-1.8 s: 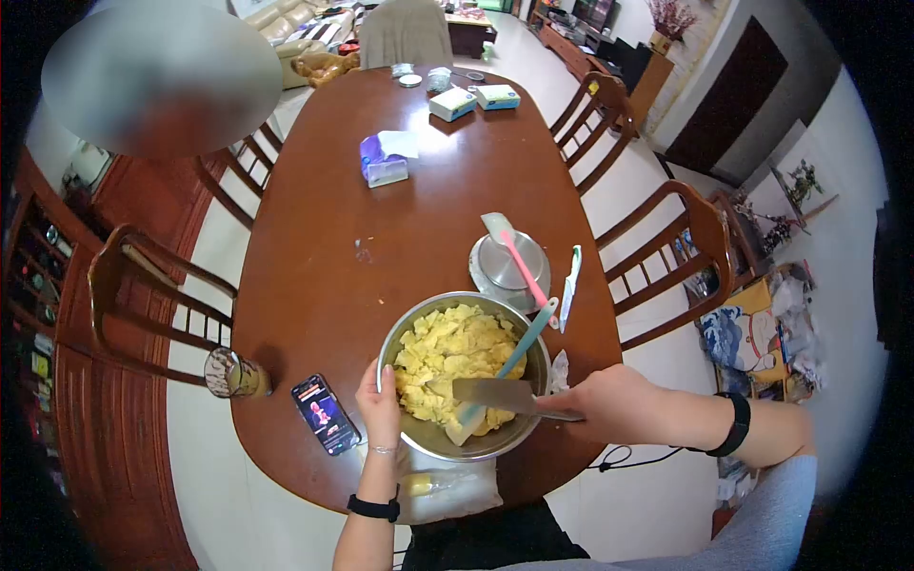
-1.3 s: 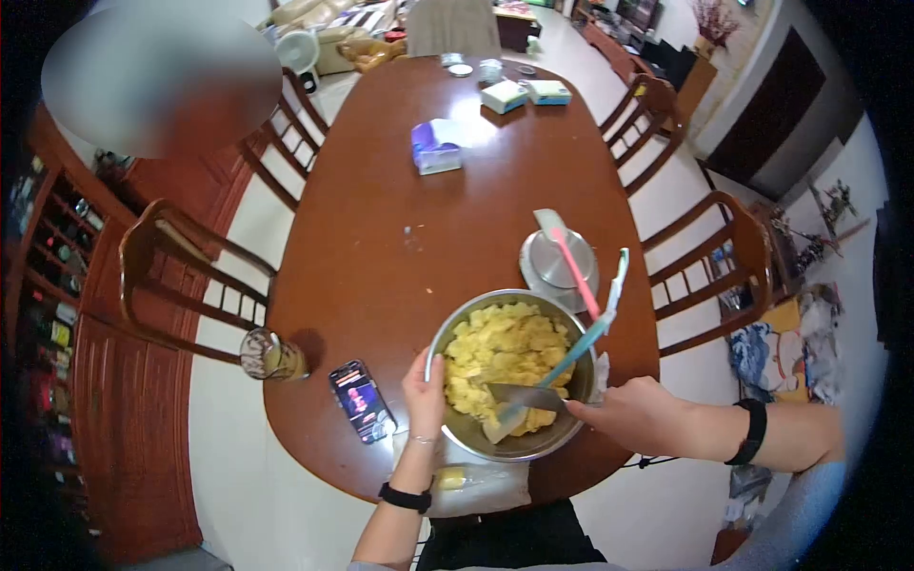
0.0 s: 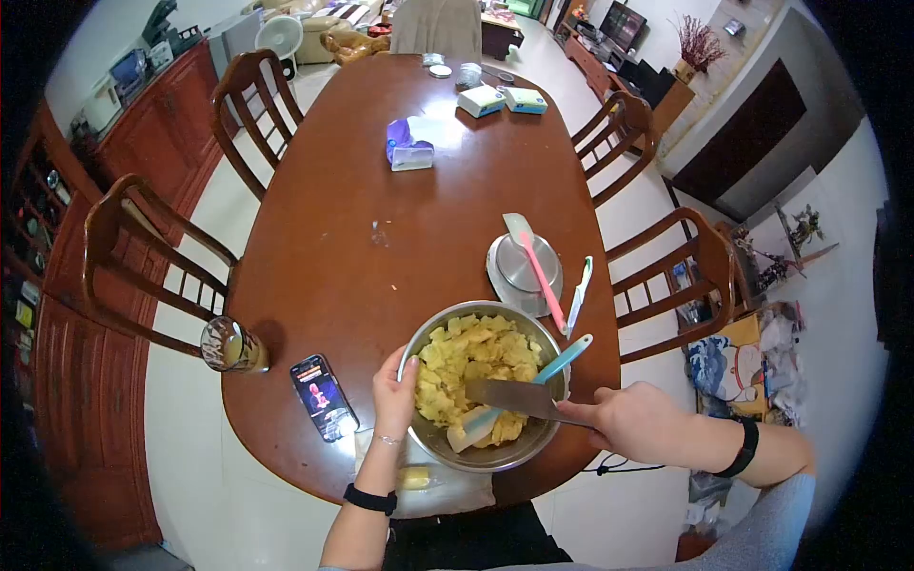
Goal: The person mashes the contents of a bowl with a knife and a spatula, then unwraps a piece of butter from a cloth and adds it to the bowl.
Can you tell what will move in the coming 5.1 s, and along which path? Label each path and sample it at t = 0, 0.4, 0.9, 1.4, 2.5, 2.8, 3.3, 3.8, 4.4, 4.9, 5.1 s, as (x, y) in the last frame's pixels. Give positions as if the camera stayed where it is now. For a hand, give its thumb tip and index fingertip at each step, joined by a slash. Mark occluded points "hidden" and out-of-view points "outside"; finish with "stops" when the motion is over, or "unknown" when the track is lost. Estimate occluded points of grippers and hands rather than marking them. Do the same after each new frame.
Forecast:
steel kitchen knife: (531, 400) (510, 412) (498, 417) (505, 422) (495, 421) (493, 420) (515, 436) (510, 430) (525, 413) (513, 419) (505, 417)
left hand: (415, 360)/(415, 347) (414, 360)/(415, 346) (413, 360)/(415, 348) (413, 359)/(414, 347) (405, 393)/(404, 378) unknown
right hand: (600, 428)/(566, 404) (569, 443)/(540, 419) (545, 462)/(540, 446) (532, 454)/(520, 431) (553, 445)/(521, 429) (536, 450)/(519, 423) (577, 469)/(555, 442) (575, 452)/(540, 428) (599, 431)/(561, 414) (594, 436)/(556, 417) (576, 430)/(544, 414)

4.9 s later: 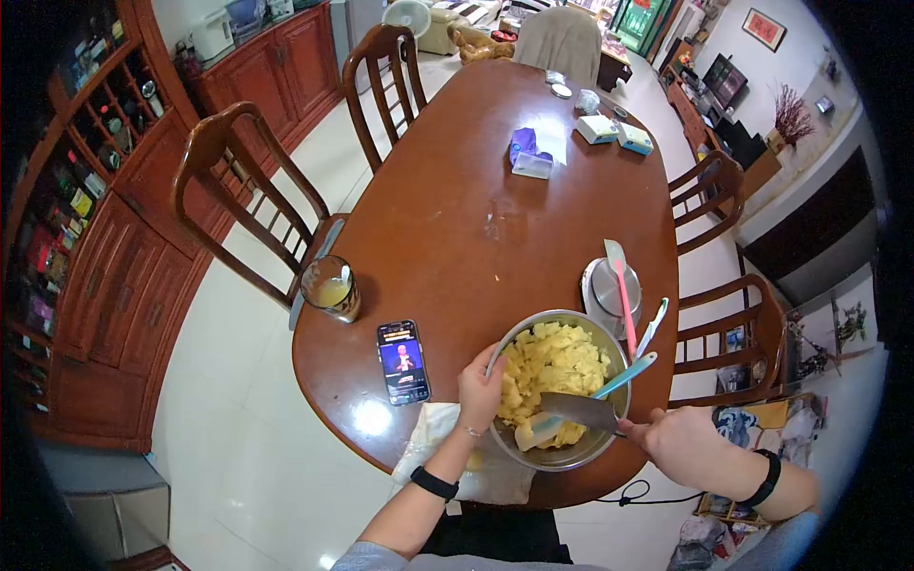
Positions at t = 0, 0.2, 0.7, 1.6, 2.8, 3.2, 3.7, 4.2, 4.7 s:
steel kitchen knife: (594, 414) (589, 410) (589, 400) (579, 424) (623, 409) (611, 404) (610, 387) (581, 392) (617, 396)
left hand: (505, 358)/(507, 347) (506, 357)/(507, 347) (504, 358)/(506, 347) (503, 358)/(501, 347) (519, 344)/(518, 335) (495, 381)/(492, 366) (505, 364)/(507, 352) (503, 365)/(507, 355) (512, 355)/(513, 344)
right hand: (657, 443)/(630, 420) (646, 433)/(622, 415) (634, 423)/(613, 405) (618, 454)/(603, 439) (668, 456)/(654, 428) (659, 436)/(642, 418) (663, 401)/(640, 391) (621, 417)/(602, 399) (646, 438)/(632, 418)

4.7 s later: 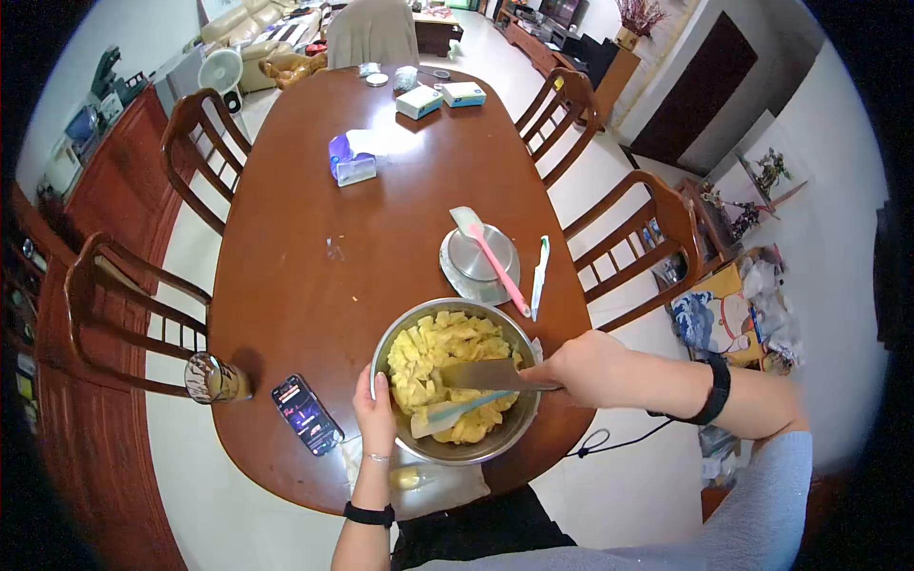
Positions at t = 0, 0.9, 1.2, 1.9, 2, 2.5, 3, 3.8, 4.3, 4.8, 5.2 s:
steel kitchen knife: (498, 375) (465, 380) (475, 387) (490, 387) (481, 391) (448, 396) (447, 389) (488, 413) (485, 393) (485, 375) (475, 381)
left hand: (381, 374)/(381, 361) (385, 371)/(386, 358) (385, 372)/(385, 358) (381, 377)/(379, 362) (382, 377)/(380, 362) (384, 379)/(379, 363) (382, 387)/(380, 370) (382, 395)/(378, 381) (379, 390)/(379, 375) stops
right hand: (551, 406)/(528, 390) (514, 397)/(497, 384) (518, 413)/(499, 387) (560, 418)/(530, 390) (550, 421)/(521, 393) (502, 417)/(483, 402) (495, 411)/(485, 399) (537, 455)/(523, 424) (543, 423)/(521, 401) (544, 393)/(516, 375) (526, 402)/(501, 382)

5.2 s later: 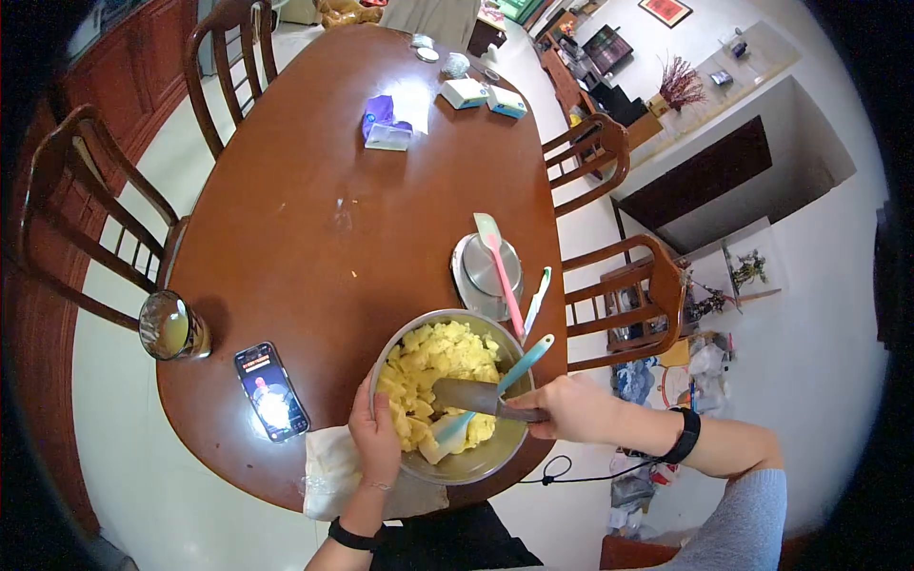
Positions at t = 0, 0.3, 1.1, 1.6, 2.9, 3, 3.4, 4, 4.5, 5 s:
steel kitchen knife: (487, 400) (489, 423) (531, 482) (519, 499) (534, 480) (534, 480) (507, 479) (525, 442) (519, 444) (519, 451)
teal silicone spatula: (498, 390) (498, 390) (544, 397) (548, 357) (457, 306) (457, 307) (471, 320) (511, 421) (480, 424) (482, 415)
left hand: (381, 392)/(380, 369) (383, 392)/(382, 373) (525, 406)/(511, 385) (540, 367)/(529, 350) (464, 292)/(457, 284) (462, 284)/(458, 289) (474, 282)/(467, 304) (523, 398)/(505, 387) (499, 392)/(471, 386) (504, 378)/(472, 379)
right hand: (536, 431)/(513, 406) (528, 462)/(511, 436) (570, 512)/(553, 490) (542, 524)/(531, 495) (574, 506)/(578, 478) (576, 505)/(579, 475) (555, 506)/(548, 481) (565, 489)/(565, 463) (548, 497)/(557, 472) (552, 509)/(561, 484)

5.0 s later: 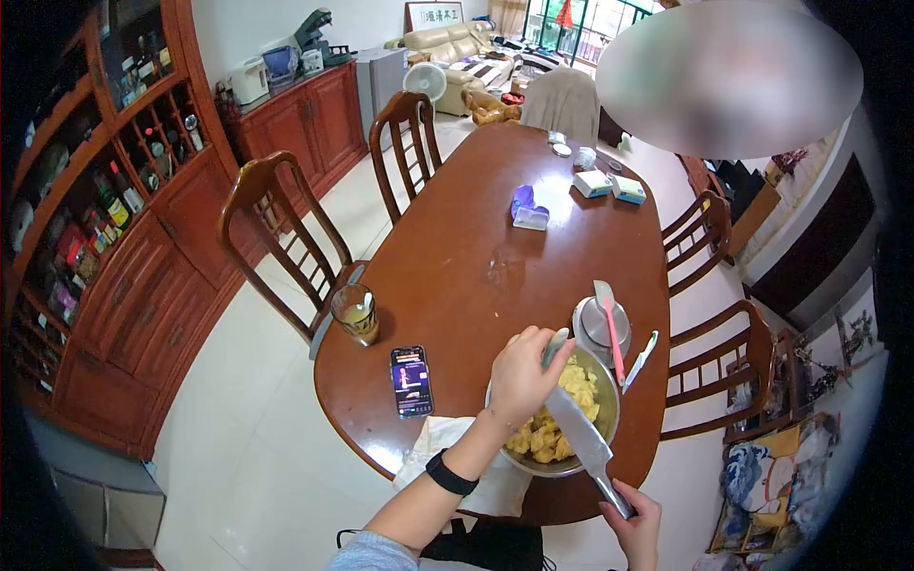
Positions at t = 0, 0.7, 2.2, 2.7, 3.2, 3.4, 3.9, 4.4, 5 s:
steel kitchen knife: (588, 445) (576, 428) (574, 419) (574, 433) (569, 430) (567, 433) (579, 426) (574, 429) (598, 445)
teal silicone spatula: (550, 354) (535, 345) (532, 341) (534, 346) (537, 347) (539, 347) (534, 345) (529, 344) (575, 395)
left hand: (571, 344)/(554, 351) (551, 317)/(534, 335) (544, 306)/(531, 329) (546, 310)/(527, 334) (553, 311)/(528, 336) (554, 312)/(530, 335) (546, 315)/(530, 335) (536, 307)/(527, 327) (587, 398)/(583, 382)
right hand: (603, 508)/(617, 486) (588, 493)/(602, 470) (587, 484)/(600, 462) (587, 497)/(601, 475) (577, 493)/(590, 474) (576, 494)/(588, 475) (590, 483)/(600, 464) (588, 484)/(597, 468) (603, 482)/(615, 462)

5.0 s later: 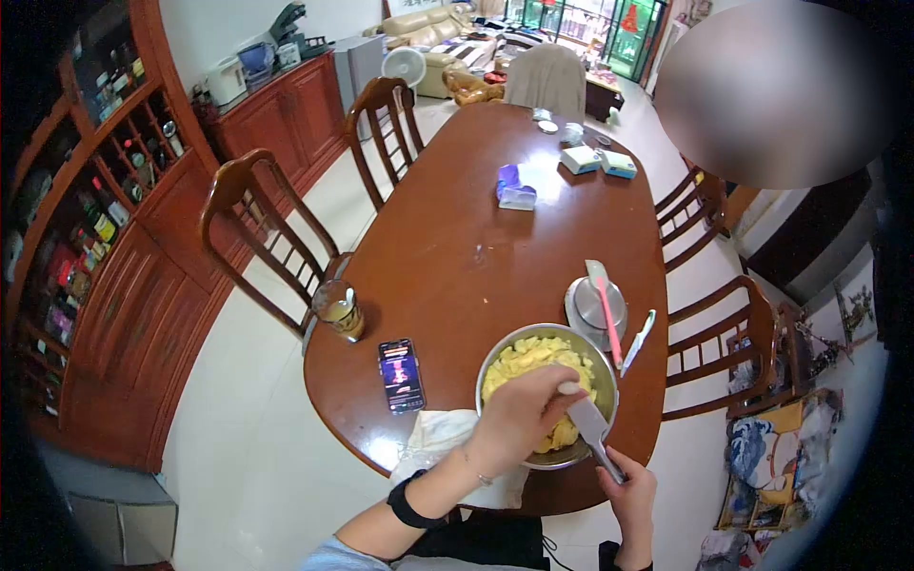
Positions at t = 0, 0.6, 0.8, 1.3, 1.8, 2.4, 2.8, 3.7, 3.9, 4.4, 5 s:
steel kitchen knife: (596, 435) (586, 435) (578, 437) (584, 441) (599, 444) (614, 438) (618, 414) (562, 400) (564, 402) (575, 400) (573, 412)
teal silicone spatula: (566, 390) (483, 370) (497, 366) (520, 348) (603, 310) (582, 313) (574, 301) stops
left hand: (577, 394)/(572, 377) (464, 359)/(461, 353) (481, 355)/(476, 349) (515, 332)/(510, 331) (606, 313)/(607, 307) (592, 306)/(587, 301) (558, 318)/(555, 296) (486, 384)/(485, 370) (486, 387)/(482, 371) (481, 381)/(476, 365) (496, 340)/(494, 332)
right hand: (602, 474)/(614, 452) (616, 490)/(625, 465) (611, 493)/(617, 467) (606, 489)/(613, 468) (622, 489)/(628, 469) (642, 483)/(647, 461) (661, 448)/(654, 428) (600, 442)/(594, 425) (605, 437)/(590, 412) (615, 419)/(605, 399) (599, 438)/(596, 435)

